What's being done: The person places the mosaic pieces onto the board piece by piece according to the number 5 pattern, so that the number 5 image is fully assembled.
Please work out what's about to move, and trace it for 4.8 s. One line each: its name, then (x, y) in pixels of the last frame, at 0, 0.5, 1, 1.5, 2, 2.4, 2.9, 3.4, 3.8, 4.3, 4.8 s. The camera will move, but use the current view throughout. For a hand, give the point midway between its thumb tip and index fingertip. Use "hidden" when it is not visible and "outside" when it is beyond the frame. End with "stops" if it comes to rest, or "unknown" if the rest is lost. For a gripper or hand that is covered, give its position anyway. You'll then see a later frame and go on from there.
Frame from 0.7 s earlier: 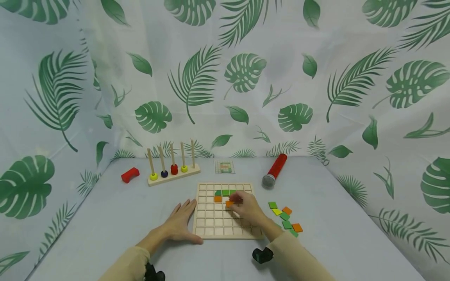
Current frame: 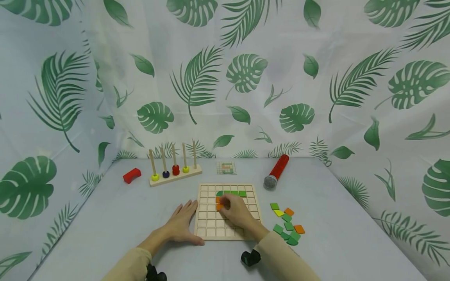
orange square tile: (289, 212) (289, 212) (289, 212) (289, 212) (289, 212) (288, 212) (290, 212) (277, 204) (253, 201) (230, 206) (228, 207)
right hand: (226, 205) (228, 204) (245, 197) (279, 196) (300, 205) (295, 208) (295, 208) (282, 201) (260, 199) (236, 203) (234, 204)

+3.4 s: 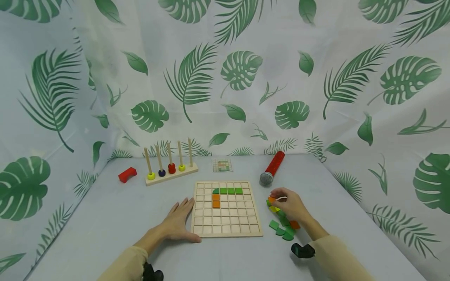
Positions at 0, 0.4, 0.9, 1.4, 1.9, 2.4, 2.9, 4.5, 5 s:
orange square tile: (272, 200) (249, 198) (226, 203) stops
orange square tile: (295, 224) (295, 224) (295, 224) (295, 224) (295, 224) (295, 224) hidden (294, 223) (285, 210)
right hand: (278, 197) (256, 196) (233, 200) (230, 201) (233, 200) (257, 196) (280, 200) (302, 220) (292, 208)

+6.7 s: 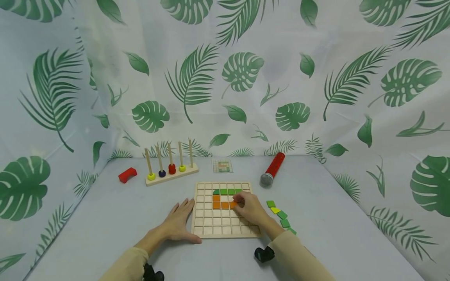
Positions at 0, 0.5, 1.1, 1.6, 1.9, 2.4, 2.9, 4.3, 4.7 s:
yellow tile: (275, 210) (275, 210) (275, 210) (275, 210) (275, 210) (275, 210) (270, 205) (241, 205) (241, 205)
right hand: (241, 202) (240, 202) (253, 200) (280, 199) (282, 205) (281, 208) (276, 204) (247, 203) (255, 198)

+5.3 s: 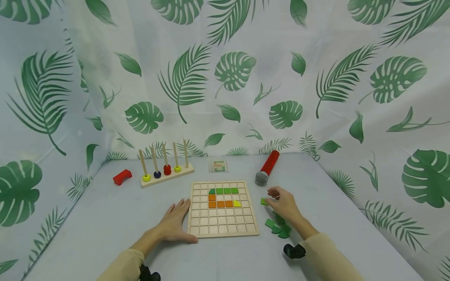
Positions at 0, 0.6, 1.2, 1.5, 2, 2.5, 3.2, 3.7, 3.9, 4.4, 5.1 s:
green square tile: (277, 212) (277, 212) (277, 212) (277, 214) (265, 205) (241, 208) stops
right hand: (274, 196) (290, 209) (285, 211) (285, 211) (273, 203) (249, 206) (245, 208) (248, 208) (250, 206) (272, 207) (290, 223)

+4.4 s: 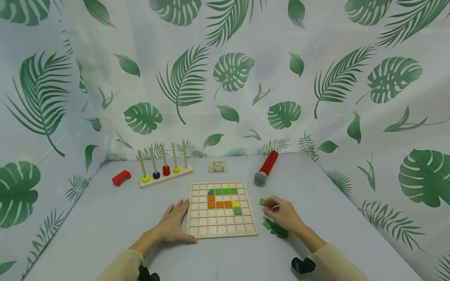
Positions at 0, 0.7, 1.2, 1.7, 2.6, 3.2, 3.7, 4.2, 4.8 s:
green square tile: (284, 229) (284, 229) (286, 229) (281, 224) (241, 218) stops
right hand: (271, 207) (289, 223) (291, 227) (289, 222) (249, 216) (246, 216) (256, 207) (278, 213) (287, 232)

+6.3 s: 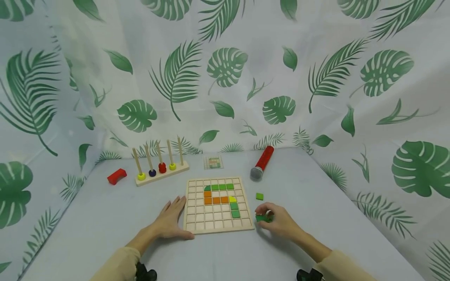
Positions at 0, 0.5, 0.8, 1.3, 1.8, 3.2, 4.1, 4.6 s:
green quarter-circle tile: (260, 219) (237, 222) stops
green square tile: (271, 215) (271, 215) (271, 215) (271, 215) (271, 215) (271, 218) (266, 210) (239, 211)
right hand: (264, 217) (242, 222) (241, 221) (242, 222) (240, 220) (279, 214) (274, 208) (247, 210)

